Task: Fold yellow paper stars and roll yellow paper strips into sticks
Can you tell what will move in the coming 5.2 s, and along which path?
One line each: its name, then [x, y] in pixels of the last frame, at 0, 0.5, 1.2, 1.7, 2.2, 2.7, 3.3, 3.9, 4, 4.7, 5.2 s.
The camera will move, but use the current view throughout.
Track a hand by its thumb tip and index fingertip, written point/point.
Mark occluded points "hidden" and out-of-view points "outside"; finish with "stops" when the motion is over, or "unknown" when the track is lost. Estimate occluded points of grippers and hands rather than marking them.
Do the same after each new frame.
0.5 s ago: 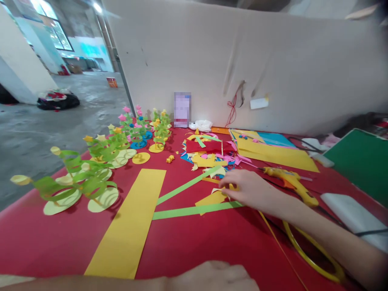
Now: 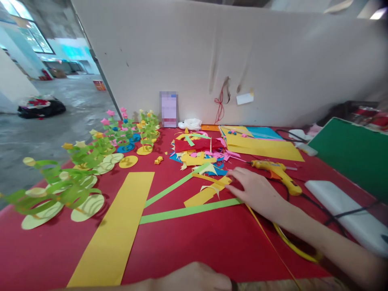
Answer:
long narrow yellow paper strip: [266, 234] [303, 191] [217, 215] [212, 222] [210, 207] [199, 204] [195, 183] [195, 183] [198, 185] [204, 189] [200, 192]
right hand: [228, 186]/[226, 181] [252, 162]/[252, 162] [200, 198]/[204, 198] [199, 194]/[200, 208] [211, 180]/[208, 174] [213, 180]/[213, 171] [205, 193]/[209, 195] [206, 205]/[204, 198] [204, 209]/[203, 199] [202, 202]/[205, 200] [205, 198]/[206, 207]

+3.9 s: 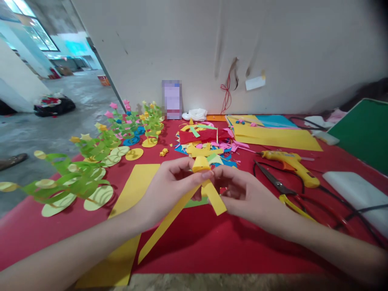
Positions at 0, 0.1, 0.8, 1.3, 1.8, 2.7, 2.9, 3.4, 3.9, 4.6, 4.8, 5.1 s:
long narrow yellow paper strip: [201, 175] [204, 177] [210, 181] [207, 183] [218, 187] [219, 184] [220, 182] [223, 187] [223, 188] [223, 183] [223, 183] [222, 197]
left hand: [211, 173]/[205, 182] [213, 177]/[206, 186] [205, 182]/[213, 176] [210, 185]/[201, 178] [212, 180]/[213, 179] [220, 190]/[221, 183] [218, 188]/[221, 174] [218, 189]/[223, 181] [220, 191]/[221, 182] [213, 181]/[216, 181] [214, 181]/[215, 181] [216, 190]/[214, 195]
right hand: [213, 197]/[211, 191] [211, 202]/[210, 191] [209, 194]/[212, 192] [212, 190]/[213, 200] [220, 180]/[228, 194] [226, 190]/[233, 192] [228, 186]/[236, 191] [237, 186]/[243, 193] [231, 189]/[235, 200] [236, 186]/[238, 199] [238, 185]/[240, 198] [233, 191]/[237, 204]

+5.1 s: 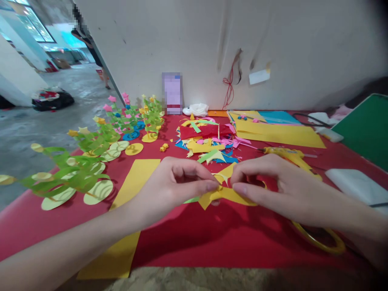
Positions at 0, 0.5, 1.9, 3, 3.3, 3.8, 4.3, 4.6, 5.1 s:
long narrow yellow paper strip: [224, 192] [224, 206] [231, 193] [230, 197] [229, 196] [229, 199] [228, 194] [227, 194] [228, 197]
left hand: [219, 185]/[217, 190] [222, 193]/[217, 184] [221, 196]/[221, 215] [213, 188]/[204, 217] [213, 182]/[201, 214] [222, 195]/[217, 212] [221, 192]/[218, 192] [221, 188]/[218, 195] [225, 196]/[229, 191]
right hand: [236, 187]/[240, 200] [229, 197]/[241, 213] [234, 175]/[232, 198] [225, 185]/[231, 204] [227, 185]/[236, 201] [227, 181]/[228, 202] [228, 195]/[239, 210] [229, 197]/[242, 212] [231, 200]/[248, 211]

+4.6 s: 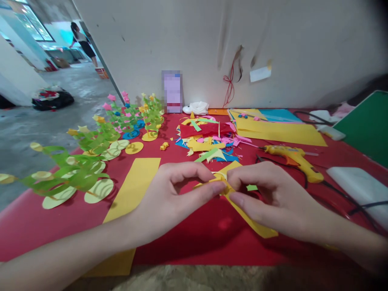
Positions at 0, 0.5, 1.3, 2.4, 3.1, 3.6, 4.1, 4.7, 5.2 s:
long narrow yellow paper strip: [228, 192] [229, 196] [229, 194] [232, 204] [235, 207] [236, 206] [236, 195] [229, 200] [230, 200]
left hand: [221, 186]/[218, 193] [226, 195]/[230, 189] [223, 188]/[226, 185] [227, 195]/[225, 205] [223, 195]/[221, 216] [223, 193]/[219, 218] [223, 187]/[219, 205] [223, 204]/[227, 212] [226, 200]/[226, 219]
right hand: [230, 196]/[243, 210] [231, 199]/[248, 210] [236, 202]/[251, 213] [231, 192]/[246, 210] [228, 193]/[243, 216] [231, 191]/[247, 212] [231, 184]/[240, 202] [229, 180]/[229, 202] [230, 181]/[234, 206]

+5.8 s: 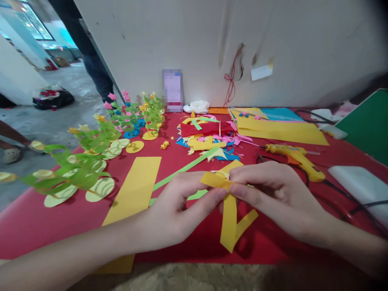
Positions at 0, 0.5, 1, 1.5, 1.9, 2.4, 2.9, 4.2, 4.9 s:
long narrow yellow paper strip: [229, 198] [225, 186] [201, 187] [201, 168] [199, 171] [199, 170] [206, 166] stops
left hand: [224, 192]/[229, 208] [212, 175]/[218, 203] [225, 192]/[220, 177] [219, 174]/[215, 176] [221, 183]/[216, 177] [223, 178]/[219, 177] [222, 176]/[222, 178] [221, 174]/[220, 176] [223, 175]/[218, 179]
right hand: [229, 192]/[231, 207] [225, 180]/[234, 203] [221, 181]/[228, 200] [217, 191]/[217, 202] [213, 191]/[213, 205] [215, 192]/[234, 214] [223, 186]/[247, 215] [217, 189]/[236, 207] [220, 183]/[233, 206]

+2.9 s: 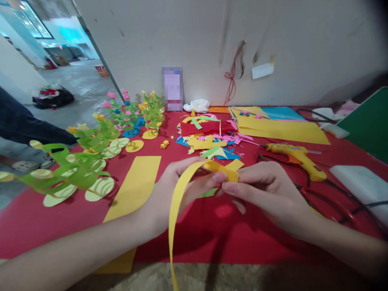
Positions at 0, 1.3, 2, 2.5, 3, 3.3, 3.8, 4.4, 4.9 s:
long narrow yellow paper strip: [206, 166] [206, 165] [207, 167] [215, 156] [233, 167] [232, 161] [230, 162] [224, 167] [227, 168]
left hand: [223, 176]/[223, 178] [222, 174]/[221, 176] [224, 174]/[219, 179] [214, 165]/[226, 164] [223, 179]/[231, 175] [218, 173]/[225, 170] [220, 178]/[218, 187] [216, 176]/[211, 198] [219, 172]/[213, 197]
right hand: [224, 186]/[248, 215] [218, 189]/[237, 207] [221, 182]/[234, 206] [232, 174]/[245, 202] [228, 183]/[234, 202] [221, 177]/[232, 189] [224, 173]/[231, 179] [227, 172]/[230, 182] [235, 177]/[229, 182]

